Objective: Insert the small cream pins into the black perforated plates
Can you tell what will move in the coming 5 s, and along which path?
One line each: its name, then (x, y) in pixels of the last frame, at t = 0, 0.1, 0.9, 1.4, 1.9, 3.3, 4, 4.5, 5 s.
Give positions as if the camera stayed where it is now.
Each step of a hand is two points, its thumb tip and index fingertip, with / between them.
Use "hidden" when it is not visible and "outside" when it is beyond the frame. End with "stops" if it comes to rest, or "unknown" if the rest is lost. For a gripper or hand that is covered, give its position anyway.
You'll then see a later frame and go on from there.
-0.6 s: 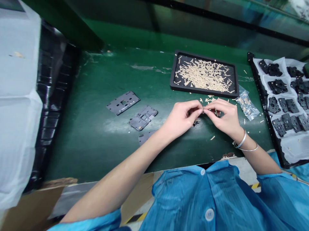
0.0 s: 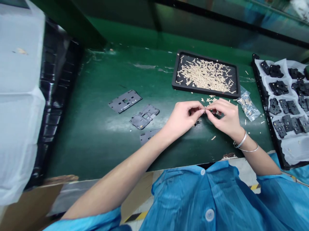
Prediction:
black perforated plate: (125, 101) (125, 101) (125, 101) (125, 101) (125, 101) (125, 101) (125, 101) (120, 91) (199, 104)
small dark and cream pin piece: (205, 110) (206, 110) (206, 105) (205, 105) (204, 107) (209, 110) (213, 109) (210, 110) (209, 111)
left hand: (205, 112)/(204, 116) (205, 112)/(205, 116) (207, 109)/(206, 112) (206, 108)/(203, 114) (203, 110)/(203, 115) (215, 111)/(203, 113) (181, 103)/(176, 100) (134, 96)/(122, 96) (204, 110)/(199, 102)
right hand: (207, 109)/(205, 114) (208, 108)/(206, 114) (208, 107)/(206, 110) (208, 107)/(206, 108) (206, 108)/(205, 110) (206, 111)/(210, 112) (212, 110)/(214, 110) (210, 112)/(212, 113) (209, 113)/(212, 112)

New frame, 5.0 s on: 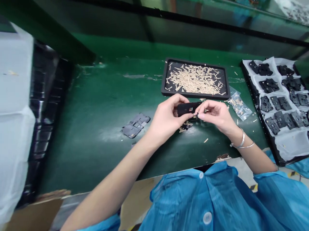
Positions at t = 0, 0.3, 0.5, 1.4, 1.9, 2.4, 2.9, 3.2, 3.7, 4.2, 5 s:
black perforated plate: (188, 108) (182, 105) (183, 108) (180, 109) stops
small dark and cream pin piece: (197, 116) (192, 125) (193, 126) (195, 115) stops
left hand: (193, 114)/(188, 107) (188, 101)/(181, 104) (190, 104)/(181, 104) (190, 106)/(177, 105) (190, 107)/(177, 105) (191, 108)/(177, 104) (189, 107)/(175, 103) stops
right hand: (196, 117)/(201, 116) (190, 130)/(196, 127) (189, 130)/(196, 127) (198, 117)/(200, 119) (196, 117)/(199, 120) (193, 119)/(197, 119) (193, 117)/(198, 118) (192, 116)/(197, 118) stops

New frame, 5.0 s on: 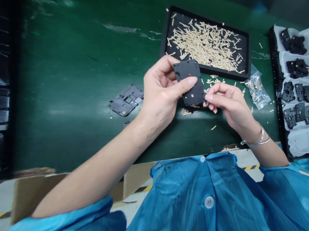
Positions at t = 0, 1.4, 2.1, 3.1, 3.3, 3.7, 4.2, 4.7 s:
left hand: (204, 78)/(182, 75) (206, 83)/(189, 78) (204, 80)/(183, 76) (208, 73)/(191, 78) (208, 73)/(190, 79) stops
right hand: (201, 95)/(208, 100) (203, 94)/(208, 98) (204, 93)/(208, 94) (208, 93)/(209, 96) (209, 92)/(212, 97) (209, 92)/(213, 98) (206, 92)/(213, 91) (214, 87)/(212, 90)

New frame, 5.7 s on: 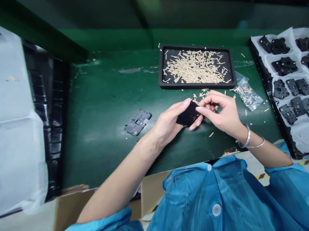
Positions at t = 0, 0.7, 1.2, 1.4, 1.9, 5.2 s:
black perforated plate: (189, 114) (187, 118) (186, 120) (187, 118) (190, 118) hidden
left hand: (196, 98)/(202, 113) (196, 104)/(201, 120) (193, 100)/(199, 119) (195, 98)/(200, 115) (199, 101)/(199, 118) (193, 102)/(194, 106)
right hand: (196, 108)/(201, 113) (196, 111)/(201, 118) (194, 113)/(198, 121) (195, 110)/(202, 114) (191, 111)/(201, 111) unknown

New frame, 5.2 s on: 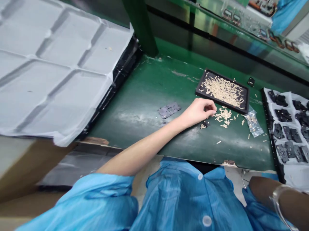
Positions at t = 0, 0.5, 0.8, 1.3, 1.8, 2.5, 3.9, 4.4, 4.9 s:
left hand: (215, 113)/(215, 115) (218, 112)/(219, 108) (225, 113)/(223, 106) (225, 114)/(222, 107) (223, 114)/(216, 118) (219, 114)/(217, 119) (219, 114)/(216, 122) (216, 117)/(215, 124) (222, 114)/(214, 120)

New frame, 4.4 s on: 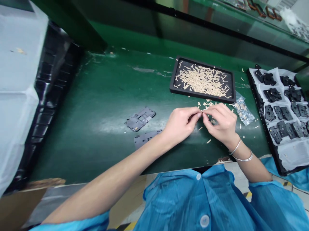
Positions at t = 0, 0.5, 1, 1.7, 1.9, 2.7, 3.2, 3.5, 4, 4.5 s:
black perforated plate: (141, 119) (141, 119) (141, 119) (141, 119) (141, 119) (141, 119) (139, 115) (142, 100) (195, 113) (190, 106)
small dark and cream pin piece: (202, 112) (202, 113) (204, 116) (205, 117) (205, 116) (207, 114) (209, 114) (210, 115) (206, 114) (204, 116)
left hand: (201, 115)/(201, 123) (203, 113)/(196, 122) (206, 115)/(197, 126) (209, 119)/(202, 119) (209, 118)/(201, 118) (208, 114)/(199, 111) (142, 118)/(137, 115) (148, 102)/(144, 104) (202, 106)/(195, 108) (199, 105)/(186, 103)
right hand: (206, 111)/(202, 116) (211, 109)/(209, 112) (206, 117)/(207, 120) (204, 116)/(206, 118) (203, 117)/(207, 116) (206, 115)/(209, 117) (209, 111)/(211, 115) (208, 114)/(211, 116) (206, 113)/(208, 116) (207, 117)/(208, 119)

